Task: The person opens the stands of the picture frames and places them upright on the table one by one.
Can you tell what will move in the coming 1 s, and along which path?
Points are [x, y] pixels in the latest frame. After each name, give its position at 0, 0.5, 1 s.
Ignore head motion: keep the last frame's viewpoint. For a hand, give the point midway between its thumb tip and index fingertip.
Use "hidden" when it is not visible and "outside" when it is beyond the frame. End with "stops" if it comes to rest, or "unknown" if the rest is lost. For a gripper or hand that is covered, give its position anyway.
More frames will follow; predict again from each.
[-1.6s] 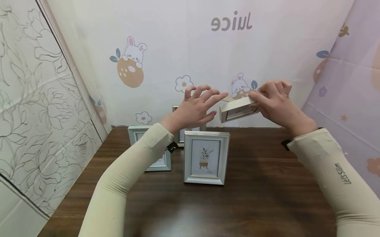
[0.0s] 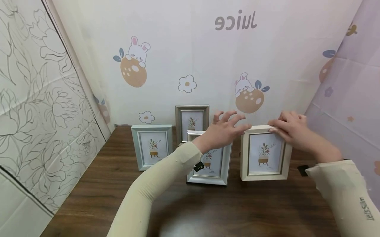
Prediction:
cream picture frame: [265, 153] [261, 164] [258, 166]
left hand: [253, 131] [250, 139] [251, 142]
right hand: [275, 130] [271, 141] [270, 143]

